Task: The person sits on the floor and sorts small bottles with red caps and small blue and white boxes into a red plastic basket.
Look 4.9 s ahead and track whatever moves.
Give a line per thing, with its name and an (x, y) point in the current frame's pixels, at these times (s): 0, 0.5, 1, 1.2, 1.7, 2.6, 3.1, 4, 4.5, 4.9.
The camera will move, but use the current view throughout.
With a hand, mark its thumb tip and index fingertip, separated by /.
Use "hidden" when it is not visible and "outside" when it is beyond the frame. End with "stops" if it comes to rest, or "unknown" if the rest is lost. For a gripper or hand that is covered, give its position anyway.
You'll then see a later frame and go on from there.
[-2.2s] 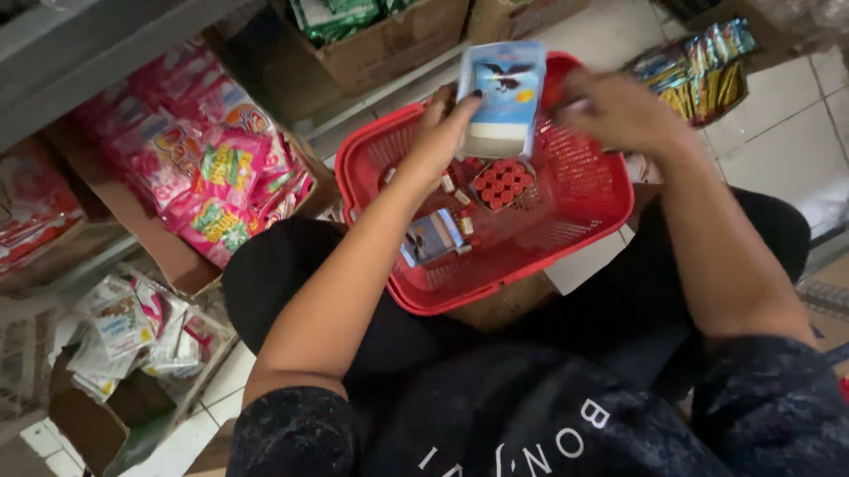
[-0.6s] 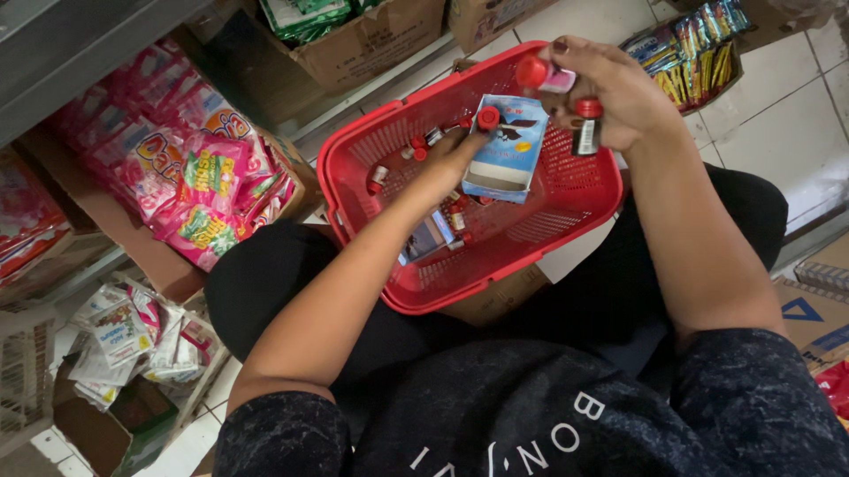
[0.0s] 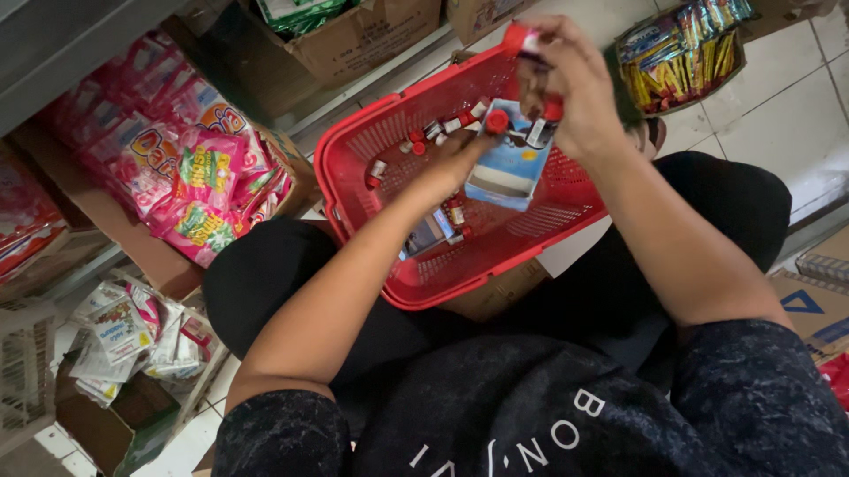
large blue and white display box: (511, 156) (510, 169) (462, 108) (466, 111) (482, 113) (485, 110) (479, 110) (475, 97) stops
small blue and white box: (428, 232) (428, 232) (428, 232) (428, 232) (428, 232) (505, 159) (542, 144) stops
dark bottle with red cap: (544, 122) (521, 138) hidden hidden hidden hidden hidden hidden hidden hidden
pink-labelled bottle with red cap: (528, 42) (499, 74) (506, 132) (508, 149) hidden hidden hidden hidden hidden hidden
left hand: (489, 140)/(487, 140) (490, 146)/(498, 146) (424, 82)/(436, 78) (423, 78)/(434, 74) (448, 87)/(460, 88) (448, 79)/(461, 77) (431, 83)/(439, 93) (424, 67)/(440, 64) stops
right hand: (545, 50)/(528, 38) (512, 74)/(494, 60) unknown

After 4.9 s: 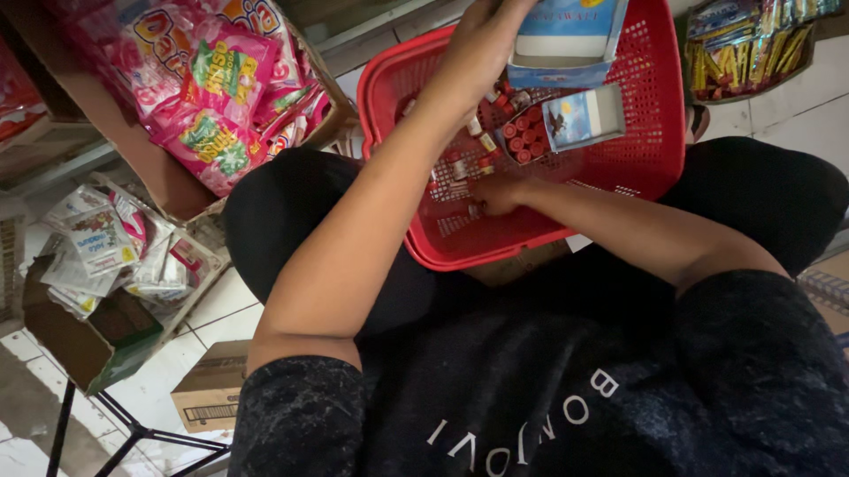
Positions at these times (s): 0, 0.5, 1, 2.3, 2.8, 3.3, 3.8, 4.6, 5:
large blue and white display box: (566, 40) (579, 22) (581, 2) (575, 64) (581, 71) (577, 74) (578, 73) (562, 52) (548, 16)
dark bottle with red cap: hidden hidden outside (559, 24) (566, 31) (562, 33) (562, 34) outside outside
dark bottle with red cap: hidden hidden outside (585, 34) (591, 41) (586, 43) (585, 42) (570, 5) outside
dark bottle with red cap: hidden hidden hidden outside (665, 3) (633, 37) (612, 47) outside outside
grey-labelled bottle with red cap: hidden hidden hidden outside (715, 14) (690, 13) (667, 12) (544, 30) outside
left hand: outside outside outside (550, 42)/(555, 56) (556, 49)/(561, 62) (552, 47)/(555, 63) (553, 48)/(553, 62) (528, 11)/(536, 19) outside
right hand: (480, 213)/(478, 209) (484, 111)/(478, 100) (449, 109)/(449, 83) (671, 2)/outside (669, 29)/outside (654, 27)/outside (662, 42)/outside (628, 4)/outside (594, 85)/(586, 60)

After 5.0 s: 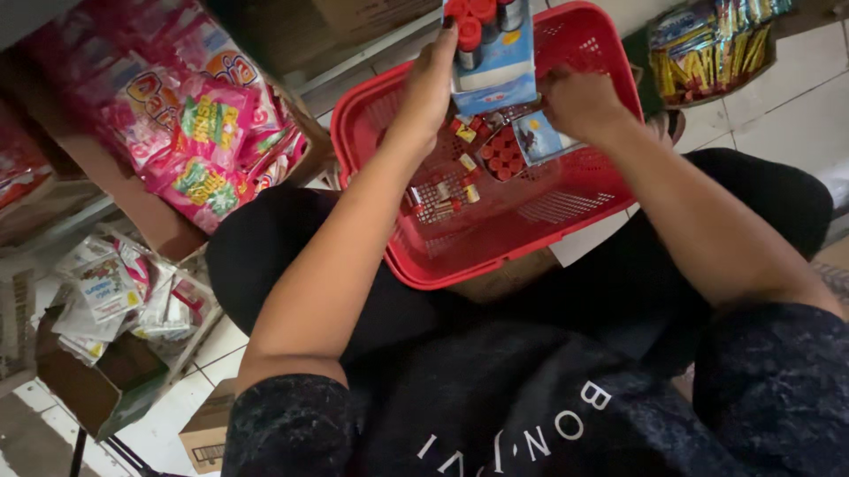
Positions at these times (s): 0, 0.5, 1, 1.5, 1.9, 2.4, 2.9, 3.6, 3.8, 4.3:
large blue and white display box: (492, 56) (500, 53) (499, 54) (520, 53) (514, 47) (518, 41) (518, 41) (496, 25) (491, 32) (500, 46)
small blue and white box: (548, 135) (542, 185) (535, 185) stops
dark bottle with red cap: (456, 13) (461, 12) (464, 19) (486, 19) (476, 12) (482, 6) (484, 7) outside (454, 5) (466, 14)
dark bottle with red cap: (484, 13) (490, 15) (491, 18) (514, 17) (504, 9) (508, 4) (510, 4) outside (482, 1) (494, 16)
dark bottle with red cap: (509, 11) (515, 11) (513, 9) (537, 9) (524, 4) outside outside outside outside outside
grey-labelled bottle with red cap: (468, 42) (476, 40) (475, 47) (497, 49) (488, 42) (494, 37) (496, 37) (471, 26) (470, 33) (478, 46)
dark bottle with red cap: hidden hidden hidden hidden hidden hidden hidden (528, 146) (529, 138) (578, 94)
white-labelled bottle with red cap: hidden hidden hidden hidden hidden hidden hidden (555, 175) (577, 169) (623, 171)
left hand: (448, 33)/(467, 28) (454, 29)/(477, 38) (455, 36)/(474, 43) (476, 39)/(488, 30) (469, 32)/(484, 41) (474, 28)/(483, 48) (476, 27)/(485, 50) (448, 18)/(469, 20) (450, 25)/(470, 23) (457, 37)/(477, 39)
right hand: (552, 109)/(543, 87) (532, 148)/(534, 143) (502, 94)/(507, 77) (486, 74)/(478, 50) (484, 78)/(474, 58) (447, 92)/(445, 71) (442, 106)/(444, 88) (566, 153)/(509, 146) (552, 139)/(507, 145) (596, 84)/(537, 88)

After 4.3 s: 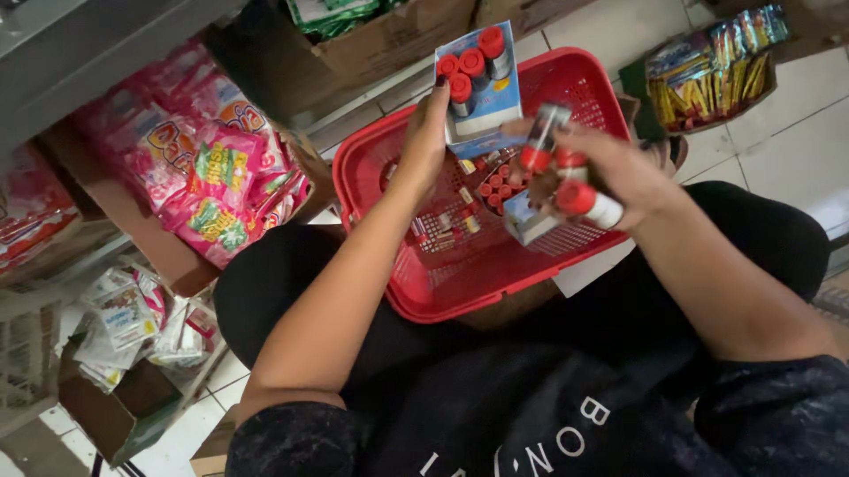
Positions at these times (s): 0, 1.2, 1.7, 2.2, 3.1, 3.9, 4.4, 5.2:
large blue and white display box: (480, 93) (513, 150) (508, 142) (505, 141) (507, 142) (503, 140) stops
dark bottle with red cap: (447, 68) (500, 115) (491, 106) (488, 105) (489, 105) (486, 104) stops
dark bottle with red cap: (472, 68) (520, 121) (513, 110) (509, 107) (510, 108) (507, 106) stops
dark bottle with red cap: (495, 53) hidden (531, 115) (528, 113) hidden (529, 104) hidden hidden
grey-labelled bottle with red cap: (460, 94) (493, 139) (488, 132) (486, 131) (486, 131) (480, 130) stops
dark bottle with red cap: (543, 138) (527, 144) (509, 136) (507, 133) (508, 134) (502, 132) stops
dark bottle with red cap: (570, 159) (551, 142) (558, 118) (565, 92) (540, 125) (523, 130) (520, 128) (516, 135)
white-labelled bottle with red cap: (589, 204) hidden (586, 146) (596, 120) (571, 141) (574, 92) (560, 125) (547, 125)
left hand: (439, 88)/(459, 88) (487, 136)/(487, 140) (479, 126)/(484, 129) (476, 123)/(490, 130) (478, 124)/(486, 129) (474, 123)/(483, 130) (470, 122)/(480, 131) (471, 124)/(480, 139)
right hand: (556, 130)/(508, 133) (532, 158)/(534, 133) (551, 98)/(540, 98) (589, 64)/(542, 61) (540, 112)/(540, 95) (593, 53)/(571, 58) (557, 127)/(550, 71) (557, 109)/(526, 100)

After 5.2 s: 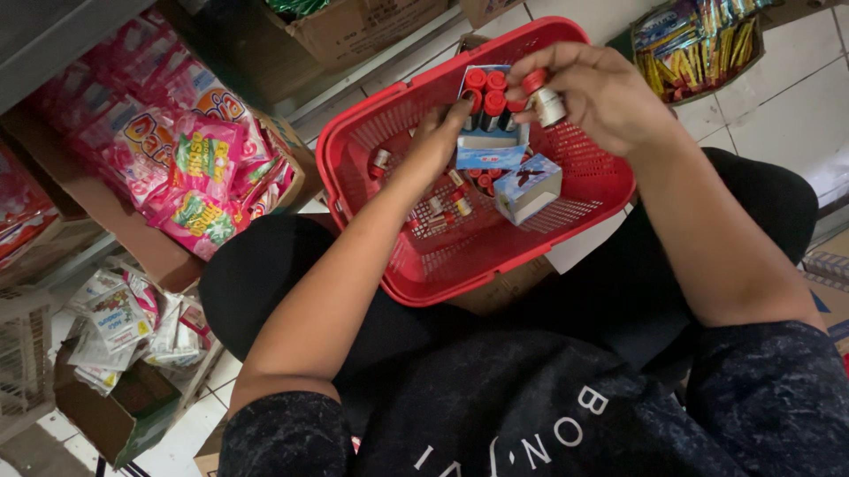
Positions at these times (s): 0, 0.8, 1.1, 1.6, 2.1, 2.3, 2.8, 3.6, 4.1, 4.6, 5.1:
large blue and white display box: (494, 119) (475, 86) (462, 74) (462, 76) (461, 78) (462, 77) (469, 73) (480, 84) (487, 93) (481, 103) (472, 98)
dark bottle with red cap: (475, 81) (445, 51) (428, 36) (425, 39) (425, 42) (426, 41) (430, 37) (451, 50) (460, 60) (453, 58) (446, 56)
dark bottle with red cap: (496, 82) (468, 45) (450, 27) (447, 29) (447, 34) (447, 32) (453, 27) (472, 42) (482, 54) (475, 50) (467, 46)
dark bottle with red cap: hidden (490, 39) (472, 21) (468, 24) (469, 26) (469, 24) (475, 18) (496, 35) (505, 49) hidden hidden
grey-labelled bottle with red cap: (471, 109) (446, 78) (432, 67) (430, 68) (430, 69) (430, 68) (436, 66) (452, 76) (460, 84) hidden hidden
dark bottle with red cap: (492, 110) (471, 76) (458, 59) (455, 61) (455, 64) (455, 62) (461, 59) (476, 73) (486, 77) hidden hidden
dark bottle with red cap: (512, 111) (494, 59) (480, 37) (475, 37) (476, 42) (475, 39) (483, 37) (499, 55) (507, 71) hidden hidden
white-labelled bottle with red cap: (544, 98) (493, 88) (483, 69) (480, 70) (479, 74) (480, 71) (486, 71) (495, 92) (504, 103) hidden hidden
brown bottle with red cap: hidden hidden hidden hidden hidden hidden hidden (500, 76) (483, 106) stops
green-labelled bottle with red cap: hidden hidden hidden hidden hidden hidden hidden (545, 73) (533, 63) (459, 99) (460, 95)
left hand: (466, 100)/(476, 117) (439, 78)/(445, 79) (425, 67)/(432, 71) (420, 68)/(429, 66) (419, 70)/(436, 79) (419, 70)/(436, 77) (426, 65)/(441, 76) (443, 78)/(449, 83) (450, 89)/(457, 95) (444, 92)/(462, 95) (436, 85)/(449, 85)
right hand: (554, 80)/(521, 71) (551, 57)/(543, 37) (528, 79)/(523, 63) (518, 128)/(526, 119) (506, 117)/(520, 100) (493, 110)/(503, 97) (451, 127)/(448, 91) (514, 87)/(515, 58) (505, 84)/(503, 35) (467, 105)/(468, 68) (465, 108)/(464, 61)

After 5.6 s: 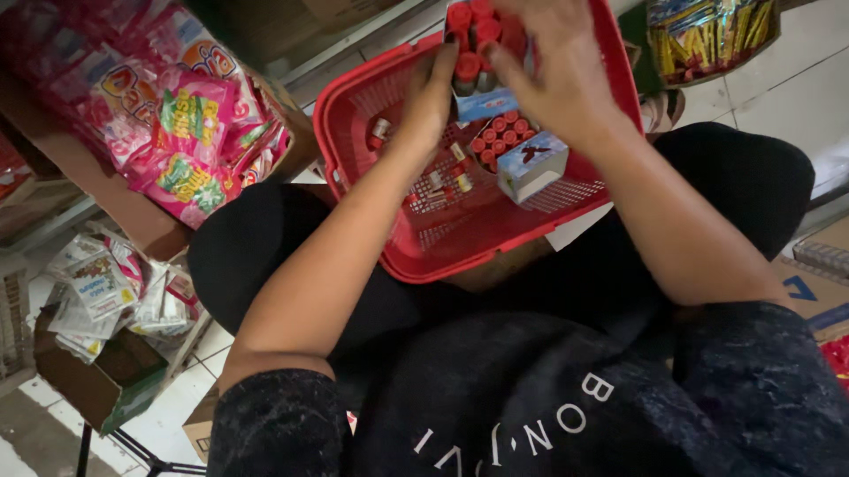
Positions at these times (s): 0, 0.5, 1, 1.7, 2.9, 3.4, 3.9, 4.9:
large blue and white display box: (487, 66) (491, 63) (482, 63) (457, 25) outside outside (450, 16) (479, 47)
dark bottle with red cap: (459, 17) hidden hidden hidden outside outside outside outside
grey-labelled bottle with red cap: hidden hidden hidden hidden outside outside outside (454, 28)
dark bottle with red cap: hidden hidden hidden hidden outside outside outside (478, 20)
dark bottle with red cap: hidden hidden hidden hidden outside outside outside (504, 16)
white-labelled bottle with red cap: hidden (507, 54) (498, 50) (475, 3) outside outside (471, 9) (501, 53)
brown bottle with red cap: (487, 69) (486, 56) (477, 56) (451, 17) outside outside (448, 24) (475, 59)
green-labelled bottle with red cap: (466, 74) (465, 63) (453, 57) hidden hidden hidden hidden hidden
white-labelled bottle with red cap: hidden hidden hidden hidden hidden hidden outside (530, 34)
small bottle with red cap: hidden hidden hidden hidden hidden hidden outside (594, 32)
left hand: (449, 49)/(467, 56) (452, 36)/(463, 40) (464, 44)/(458, 24) (433, 11)/(418, 10) outside outside (436, 7)/(437, 5) (462, 45)/(457, 44)
right hand: (497, 57)/(506, 10) (503, 37)/(498, 23) (505, 32)/(506, 23) (434, 173)/(431, 159) (427, 113)/(423, 95) (491, 102)/(489, 82) (573, 5)/outside (550, 46)/outside

